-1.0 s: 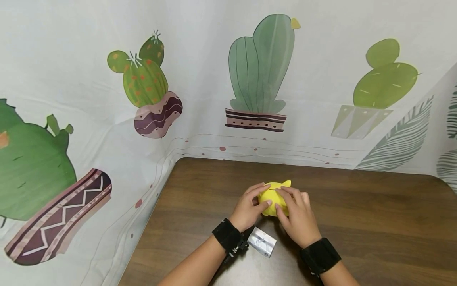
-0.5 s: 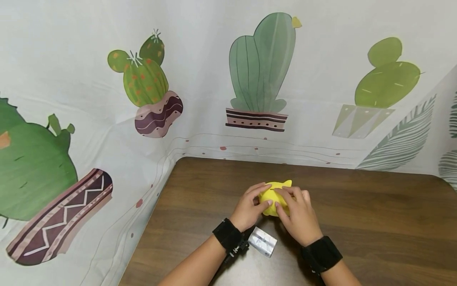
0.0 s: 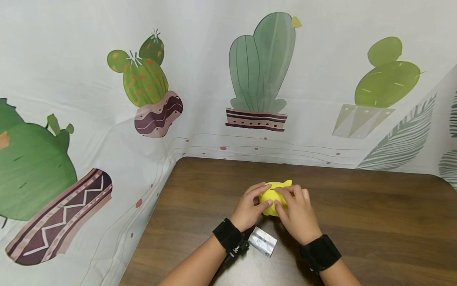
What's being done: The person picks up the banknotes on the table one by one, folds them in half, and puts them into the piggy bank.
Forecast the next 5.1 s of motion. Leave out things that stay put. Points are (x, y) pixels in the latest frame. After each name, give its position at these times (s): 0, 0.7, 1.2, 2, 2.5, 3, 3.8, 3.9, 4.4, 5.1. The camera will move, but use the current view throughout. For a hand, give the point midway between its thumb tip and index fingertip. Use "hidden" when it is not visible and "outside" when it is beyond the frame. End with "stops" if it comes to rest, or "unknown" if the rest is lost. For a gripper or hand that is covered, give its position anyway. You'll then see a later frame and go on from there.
pale purple banknote: (263, 241) (263, 241) (263, 241) (261, 242) (259, 243) (259, 243) (267, 218) (268, 216) (279, 204) (281, 201)
left hand: (268, 192) (268, 192) (268, 192) (262, 185) (258, 181) (258, 181) (260, 182) (260, 182) (268, 194) (271, 200)
right hand: (273, 196) (280, 194) (260, 228) (257, 240) (255, 245) (256, 245) (263, 219) (265, 215) (277, 202) (283, 198)

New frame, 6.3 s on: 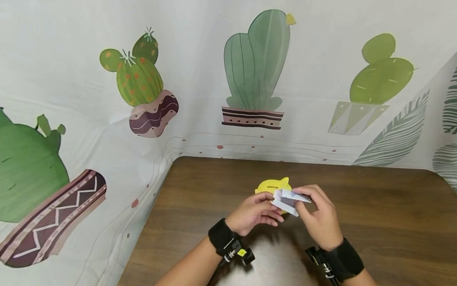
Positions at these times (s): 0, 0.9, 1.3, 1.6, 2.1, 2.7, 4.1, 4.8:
pale purple banknote: (288, 201) (278, 197) (273, 195) (276, 198) (278, 209) (271, 204) (274, 197) (271, 195)
left hand: (276, 203) (265, 194) (261, 185) (267, 190) (270, 197) (262, 188) stops
right hand: (291, 196) (284, 200) (287, 193) (280, 196) (275, 204) (272, 207) (281, 194) (278, 199)

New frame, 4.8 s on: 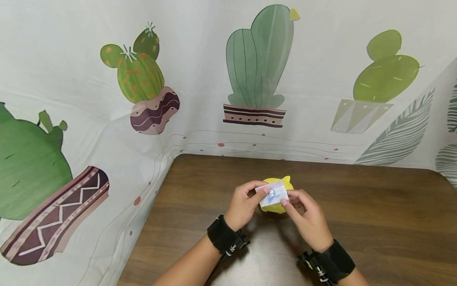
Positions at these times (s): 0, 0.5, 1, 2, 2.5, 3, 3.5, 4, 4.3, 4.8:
pale purple banknote: (273, 194) (272, 194) (272, 197) (275, 200) (277, 202) stops
left hand: (266, 188) (267, 187) (267, 188) (270, 194) (271, 195) stops
right hand: (279, 198) (279, 200) (273, 200) (274, 206) (275, 207) (280, 203) (278, 204) (276, 203) (277, 198) (278, 200)

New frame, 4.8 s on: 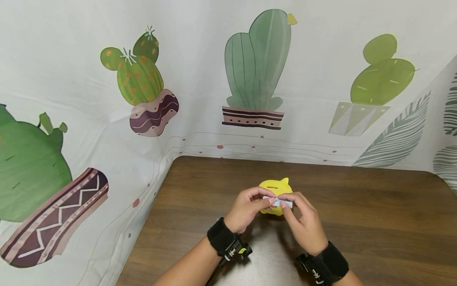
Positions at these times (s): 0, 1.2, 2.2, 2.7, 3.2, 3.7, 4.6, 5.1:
pale purple banknote: (278, 202) (281, 201) (286, 193) (283, 188) (279, 186) (277, 186) stops
left hand: (271, 198) (270, 199) (265, 191) stops
right hand: (276, 202) (277, 200) (281, 193) (279, 187) (276, 185) (272, 186) (268, 185) (265, 183)

